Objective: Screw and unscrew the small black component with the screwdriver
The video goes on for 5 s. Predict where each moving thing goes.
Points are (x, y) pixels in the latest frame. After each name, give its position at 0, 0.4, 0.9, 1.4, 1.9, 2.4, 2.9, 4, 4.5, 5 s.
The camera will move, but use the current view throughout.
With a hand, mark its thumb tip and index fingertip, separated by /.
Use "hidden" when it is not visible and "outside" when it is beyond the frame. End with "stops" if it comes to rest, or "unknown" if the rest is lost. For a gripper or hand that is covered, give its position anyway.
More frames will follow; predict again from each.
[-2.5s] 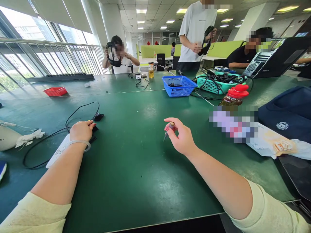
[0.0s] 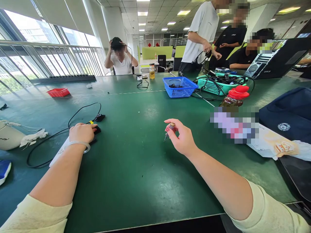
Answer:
small screwdriver: (169, 130) (169, 130) (169, 130) (169, 130) (170, 130) (169, 130) (167, 138) (164, 142) stops
black round-socket component: (97, 130) (96, 130) (96, 130) (97, 128) (97, 127) (107, 127) (155, 143) (154, 142) stops
left hand: (95, 127)/(97, 126) (98, 133)/(85, 135) (91, 124)/(89, 127) unknown
right hand: (168, 129)/(164, 124) (167, 129)/(164, 124) (168, 129)/(164, 125) (168, 129)/(164, 125) (168, 129)/(164, 125) (166, 129)/(163, 125) (167, 139)/(165, 138) (162, 144)/(161, 144) (163, 142)/(162, 144) (160, 141)/(161, 144)

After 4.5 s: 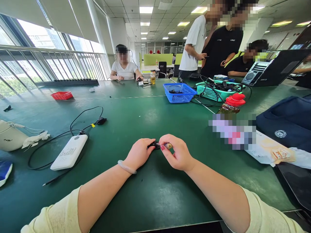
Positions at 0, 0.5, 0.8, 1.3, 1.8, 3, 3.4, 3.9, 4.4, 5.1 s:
small screwdriver: (165, 146) (163, 146) (165, 142) (166, 142) (168, 137) (162, 150) (164, 145) (165, 145) (165, 144) (166, 136)
left hand: (154, 147)/(158, 144) (154, 147)/(157, 144) (154, 146)/(157, 142) (153, 147)/(157, 141) (152, 147)/(157, 140) (152, 147)/(157, 141) (152, 147)/(154, 137) stops
right hand: (163, 146)/(162, 148) (160, 145)/(161, 148) (161, 141)/(163, 144) (163, 142)/(164, 146) (170, 132)/(170, 138) (155, 151)/(157, 152) (160, 145)/(159, 146) (160, 144)/(161, 148) (159, 145)/(161, 148) (167, 132)/(167, 136)

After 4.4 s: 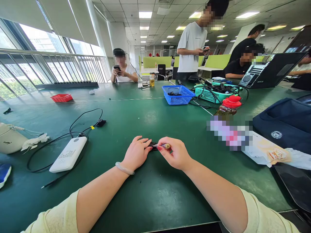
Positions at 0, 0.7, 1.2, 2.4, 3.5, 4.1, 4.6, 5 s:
small screwdriver: (163, 146) (164, 137) (161, 148) (154, 159) (167, 140) (159, 163) (168, 142) (166, 147)
right hand: (158, 146)/(159, 150) (165, 133)/(165, 138) (156, 149)/(158, 150) (149, 162)/(151, 159) (166, 132)/(167, 140) (155, 159)/(157, 164) (164, 137)/(165, 146) (161, 144)/(164, 151)

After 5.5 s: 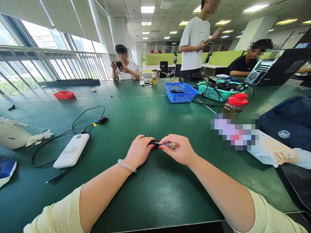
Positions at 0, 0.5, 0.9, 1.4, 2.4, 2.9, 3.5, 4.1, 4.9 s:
small screwdriver: (167, 144) (166, 145) (165, 148) (163, 151) (167, 138) (168, 137) (167, 139) (166, 138) (170, 138)
right hand: (159, 145)/(160, 146) (159, 145)/(159, 146) (158, 147)/(158, 147) (156, 150)/(158, 150) (164, 136)/(164, 141) (167, 133)/(167, 140) (165, 136)/(165, 142) (169, 127)/(168, 135) (165, 129)/(174, 139)

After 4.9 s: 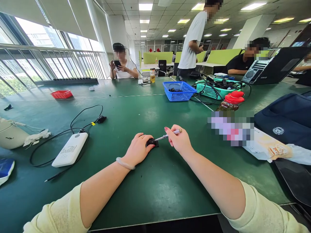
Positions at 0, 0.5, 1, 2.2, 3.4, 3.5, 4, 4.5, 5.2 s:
small screwdriver: (168, 135) (166, 136) (167, 145) (161, 154) (166, 144) (166, 142) (170, 137) stops
right hand: (163, 127)/(172, 136) (166, 124)/(173, 135) (160, 144)/(167, 147) (155, 153)/(161, 155) (165, 147)/(162, 150) (164, 146)/(162, 147) (166, 138)/(167, 140) (168, 139)/(167, 141) (164, 140)/(165, 139)

